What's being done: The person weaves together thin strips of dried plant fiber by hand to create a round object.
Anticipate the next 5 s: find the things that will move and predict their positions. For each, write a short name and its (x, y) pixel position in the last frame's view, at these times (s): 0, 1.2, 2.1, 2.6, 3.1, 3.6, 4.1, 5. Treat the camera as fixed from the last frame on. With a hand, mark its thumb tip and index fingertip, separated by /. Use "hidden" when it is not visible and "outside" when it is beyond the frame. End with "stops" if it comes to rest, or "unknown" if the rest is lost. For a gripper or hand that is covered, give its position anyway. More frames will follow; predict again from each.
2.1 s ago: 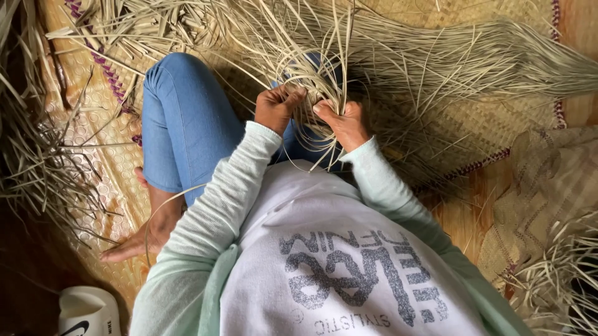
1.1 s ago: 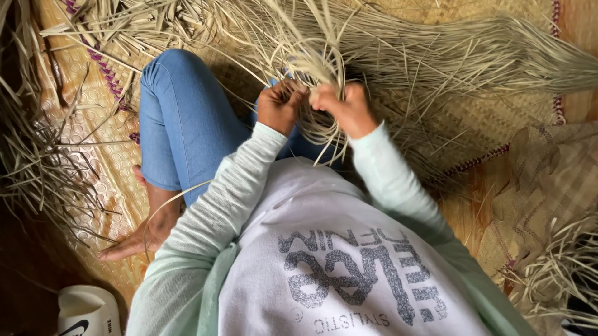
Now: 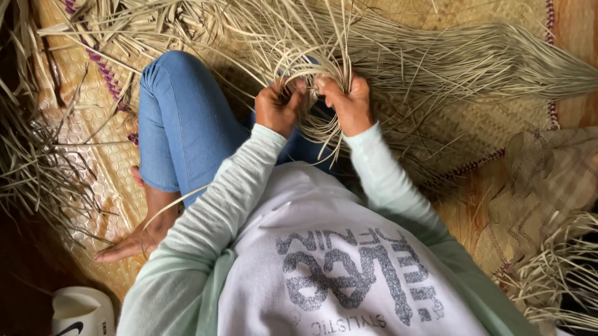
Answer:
left hand: (308, 91)/(306, 91) (290, 79)/(293, 94) (303, 86)/(283, 100) (300, 92)/(294, 101) (310, 93)/(304, 101) (313, 92)/(306, 93) (309, 93)/(303, 93) (307, 90)/(303, 99)
right hand: (315, 80)/(316, 85) (315, 102)/(312, 109) (319, 101)/(322, 107) (317, 109)/(326, 103) (299, 79)/(302, 87) (301, 84)/(301, 81) (308, 84)/(315, 78) (326, 105)/(332, 95)

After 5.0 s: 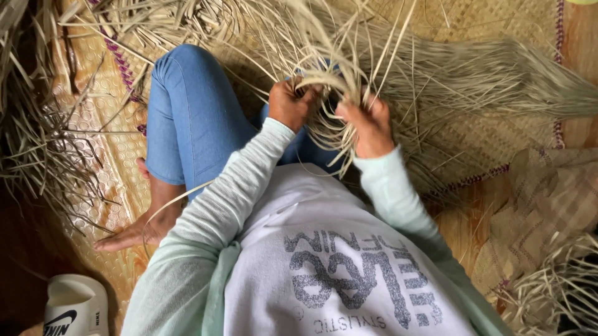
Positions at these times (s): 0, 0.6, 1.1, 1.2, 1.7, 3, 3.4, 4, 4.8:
left hand: (321, 89)/(316, 98) (325, 94)/(327, 90) stops
right hand: (340, 105)/(346, 95) (328, 103)/(331, 103) (335, 98)/(336, 108) (334, 92)/(355, 87) (329, 93)/(335, 103) (352, 144)/(346, 145) (354, 142)/(350, 137) (343, 132)/(336, 131) (332, 117)/(337, 133)

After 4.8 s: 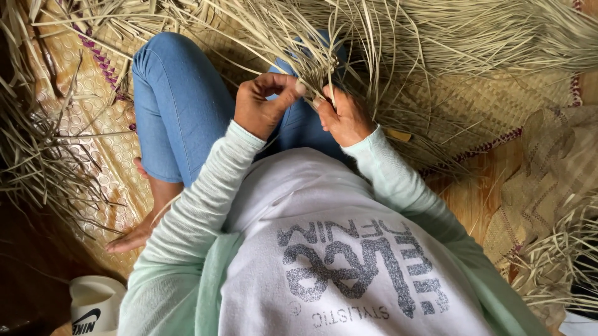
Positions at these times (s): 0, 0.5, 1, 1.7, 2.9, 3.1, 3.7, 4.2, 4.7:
round woven fiber piece with long loose strips: (316, 73) (315, 74) (316, 75) (288, 58) (309, 55) (307, 53) (310, 54) (305, 57) (310, 60)
left hand: (300, 86)/(297, 81) (246, 53)/(248, 55) (184, 47)/(167, 33) (270, 55)/(273, 63) (289, 77)/(285, 73) (289, 75)/(286, 71) (295, 72)/(292, 62) (300, 67)/(292, 62) (310, 51)/(269, 34)
right hand: (315, 98)/(322, 115) (321, 100)/(331, 112) (315, 106)/(320, 104) (447, 96)/(468, 88) (296, 102)/(288, 91) (293, 97)/(282, 90) (268, 93)/(264, 95) (268, 96)/(266, 100) (275, 97)/(265, 104)

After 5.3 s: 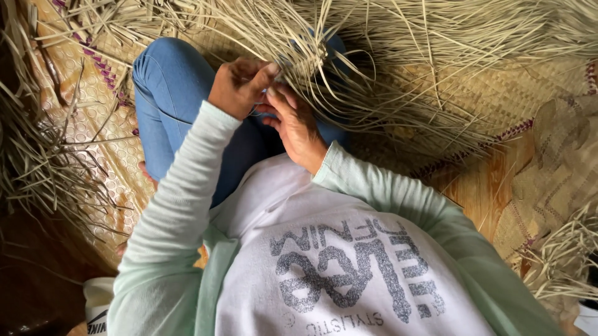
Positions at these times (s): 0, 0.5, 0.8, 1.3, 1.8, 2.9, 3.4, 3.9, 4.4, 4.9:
round woven fiber piece with long loose strips: (304, 60) (333, 52) (336, 61) (337, 58) (336, 61) (318, 31) (305, 26) (302, 29) (301, 34) (316, 11)
left hand: (278, 68)/(275, 77) (323, 60)/(315, 70) (321, 78)/(317, 81) (324, 77)/(321, 81) (318, 76)/(316, 80) (244, 57)/(244, 52) (266, 91)/(274, 88) (285, 69)/(274, 46) (291, 35)/(287, 36) outside/(310, 16)
right hand: (270, 90)/(264, 88) (317, 86)/(311, 86) (312, 94)/(303, 97) (303, 101)/(296, 108) (294, 103)/(290, 108) (327, 33)/(330, 35) (317, 23)/(328, 27) (312, 19)/(320, 25) unknown

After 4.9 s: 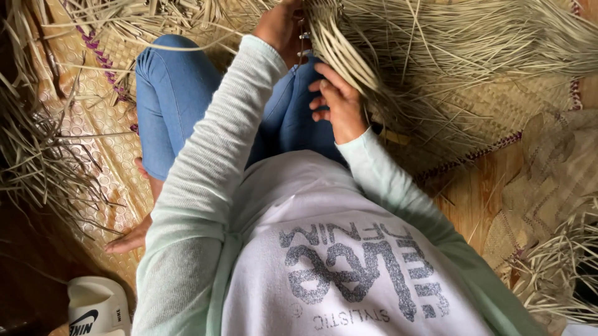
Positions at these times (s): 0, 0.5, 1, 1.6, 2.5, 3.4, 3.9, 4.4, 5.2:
round woven fiber piece with long loose strips: (320, 15) (327, 20) (321, 18) (316, 17) (297, 33) (292, 59) (295, 53) (288, 45) (280, 42)
left hand: (305, 0)/(313, 19) (324, 40)/(317, 35) (313, 33)/(309, 34) (307, 33)/(311, 30) (309, 33)/(268, 38) (296, 62)/(276, 52) (305, 57)/(298, 41) (285, 48)/(252, 56) (263, 37)/(265, 35)
right hand: (324, 83)/(317, 69) (331, 65)/(326, 55) (315, 59)/(316, 52) (307, 60)/(309, 61) (308, 76)/(296, 63) (330, 57)/(327, 39) (308, 46)/(320, 50) (335, 49)/(328, 49) (306, 56)/(306, 38)

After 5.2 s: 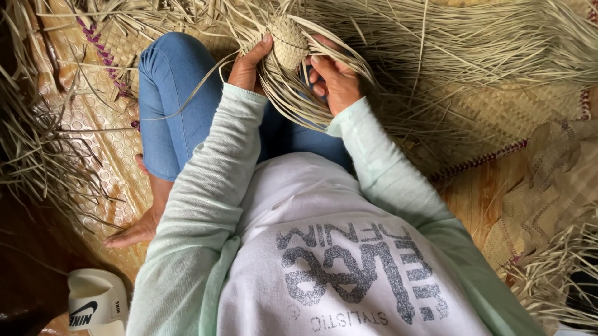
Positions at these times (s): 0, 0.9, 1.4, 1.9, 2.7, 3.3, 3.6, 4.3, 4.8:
round woven fiber piece with long loose strips: (288, 43) (289, 44) (289, 43) (293, 43) (316, 64) (287, 80) (292, 80) (304, 88) (297, 88)
left hand: (270, 38)/(273, 35) (273, 41)/(239, 57) (274, 39)/(248, 43) (261, 33)/(276, 30) (232, 102)/(269, 136) (292, 86)/(267, 78) (301, 87)/(290, 82) (315, 92)/(304, 88) (268, 10)/outside
right hand: (314, 58)/(314, 39) (314, 63)/(316, 59) (315, 61)/(318, 55) (332, 94)/(333, 89) (319, 94)/(331, 76) (306, 116)/(302, 105) (312, 112)/(308, 102) (317, 102)/(317, 88) (301, 126)/(309, 129)

